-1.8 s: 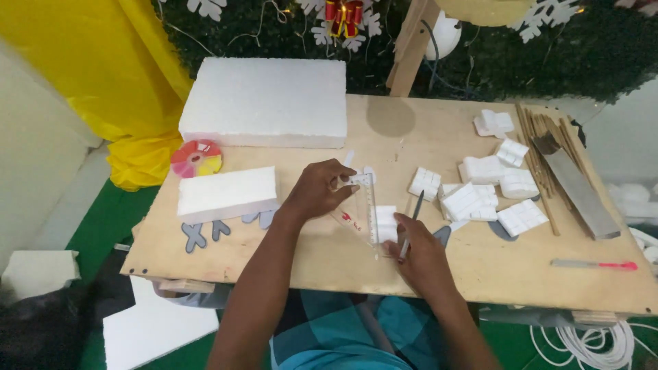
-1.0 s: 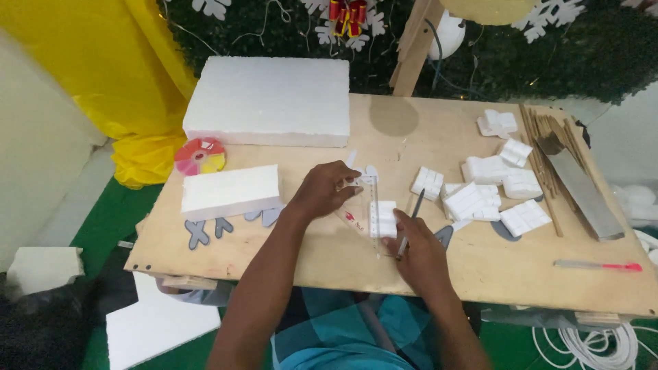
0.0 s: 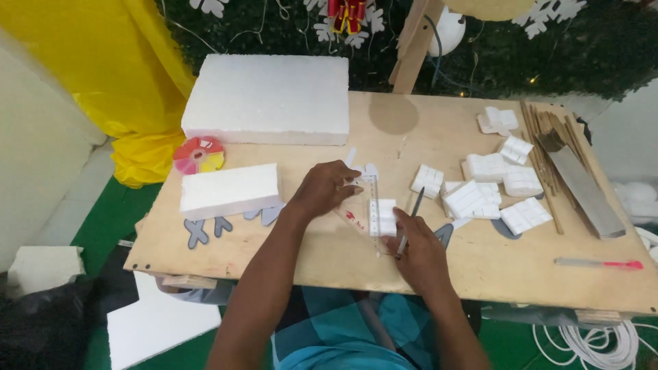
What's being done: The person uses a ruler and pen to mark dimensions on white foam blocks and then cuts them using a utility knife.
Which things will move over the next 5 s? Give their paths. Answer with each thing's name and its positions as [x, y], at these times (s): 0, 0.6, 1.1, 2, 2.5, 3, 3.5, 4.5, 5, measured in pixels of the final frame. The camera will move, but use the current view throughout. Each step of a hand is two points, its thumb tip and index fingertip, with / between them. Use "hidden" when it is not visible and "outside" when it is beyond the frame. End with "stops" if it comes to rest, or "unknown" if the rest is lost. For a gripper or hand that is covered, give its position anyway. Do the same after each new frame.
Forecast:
right hand: [384, 239]/[394, 211] [385, 239]/[395, 211] [386, 240]/[395, 212] [383, 241]/[394, 212] [383, 239]/[395, 212] [384, 240]/[395, 213] [386, 239]/[395, 212] [397, 230]/[400, 207] [401, 226]/[396, 216]

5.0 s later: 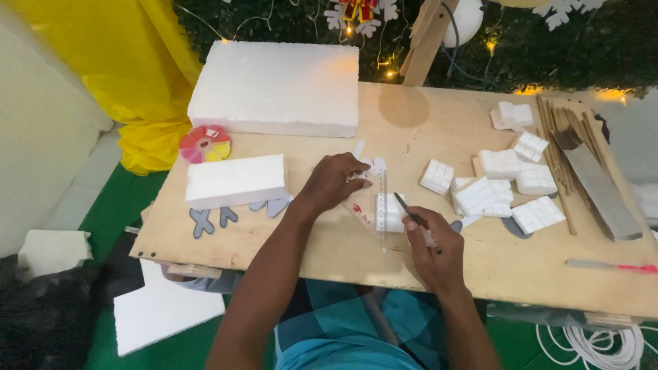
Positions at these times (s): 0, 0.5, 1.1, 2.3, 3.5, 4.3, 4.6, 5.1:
black pen: [417, 222] [411, 218] [406, 234] [429, 256] [416, 218] stops
right hand: [411, 220]/[407, 210] [402, 215]/[400, 206] [397, 238]/[395, 223] [420, 260]/[421, 243] [397, 236]/[405, 209] stops

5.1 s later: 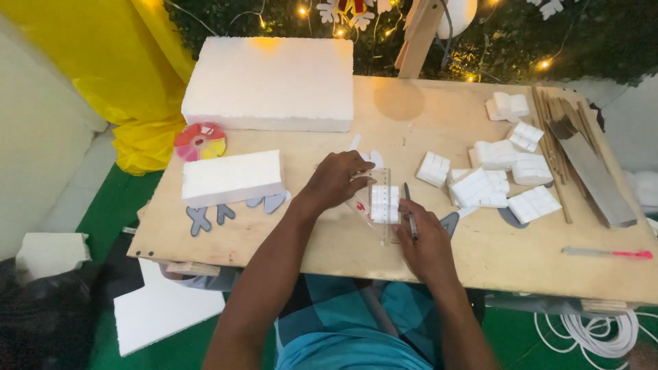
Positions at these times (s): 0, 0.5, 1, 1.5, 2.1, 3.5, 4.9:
black pen: [410, 212] [412, 211] [420, 214] [416, 212] [414, 215] [428, 222] [431, 219]
left hand: [368, 181]/[374, 168] [367, 182]/[374, 168] [368, 181]/[373, 167] [369, 182]/[374, 168] [369, 181]/[373, 167] [368, 181]/[373, 166] [373, 169]/[375, 152]
right hand: [398, 228]/[402, 202] [402, 225]/[403, 201] [419, 216]/[409, 200] [414, 213]/[407, 201] [409, 216]/[404, 205] [421, 222]/[417, 220] [432, 216]/[423, 218]

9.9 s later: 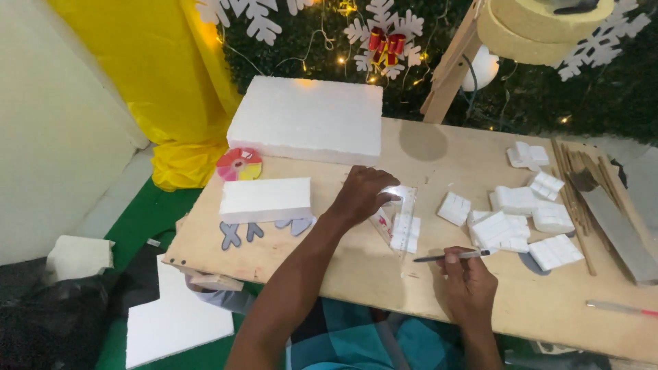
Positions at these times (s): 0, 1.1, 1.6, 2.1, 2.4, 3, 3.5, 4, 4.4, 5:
black pen: [451, 257] [449, 257] [447, 254] [446, 248] [445, 239] [438, 236] [440, 236] [440, 232] [462, 236] [435, 222]
left hand: [396, 198]/[395, 186] [397, 199]/[397, 186] [395, 199]/[397, 187] [396, 201]/[397, 188] [396, 200]/[398, 187] [397, 200]/[399, 187] [397, 200]/[399, 187] [396, 201]/[399, 188] [394, 196]/[395, 182] [383, 190]/[384, 175]
right hand: [450, 257]/[446, 255] [447, 257]/[444, 254] [445, 256]/[442, 250] [445, 249]/[441, 244] [445, 238]/[441, 236] [441, 229]/[433, 233] [442, 231]/[435, 235] [441, 228]/[434, 231] [461, 232]/[455, 232] [412, 240]/[420, 216]

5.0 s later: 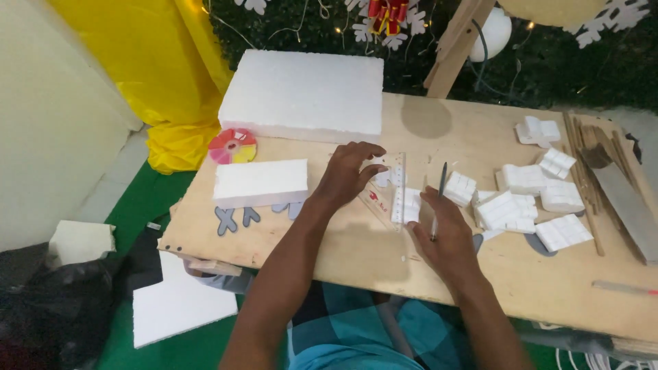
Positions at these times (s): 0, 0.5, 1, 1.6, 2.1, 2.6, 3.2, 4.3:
black pen: [439, 201] [433, 203] [429, 210] [427, 211] [427, 211] [433, 210] [454, 227] [451, 224]
small white foam block: [406, 206] [406, 209] [401, 217] stops
left hand: [384, 169]/[384, 153] [384, 172]/[385, 156] [391, 177]/[393, 162] [389, 175]/[393, 162] [389, 176]/[392, 162] [388, 174]/[393, 164] [388, 175]/[393, 162] [388, 176]/[387, 161]
right hand: [414, 220]/[423, 195] [409, 230]/[419, 196] [410, 239]/[414, 202] [411, 239]/[414, 204] [409, 239]/[413, 203] [411, 239]/[420, 201] [457, 224]/[437, 219] [437, 232]/[435, 221]

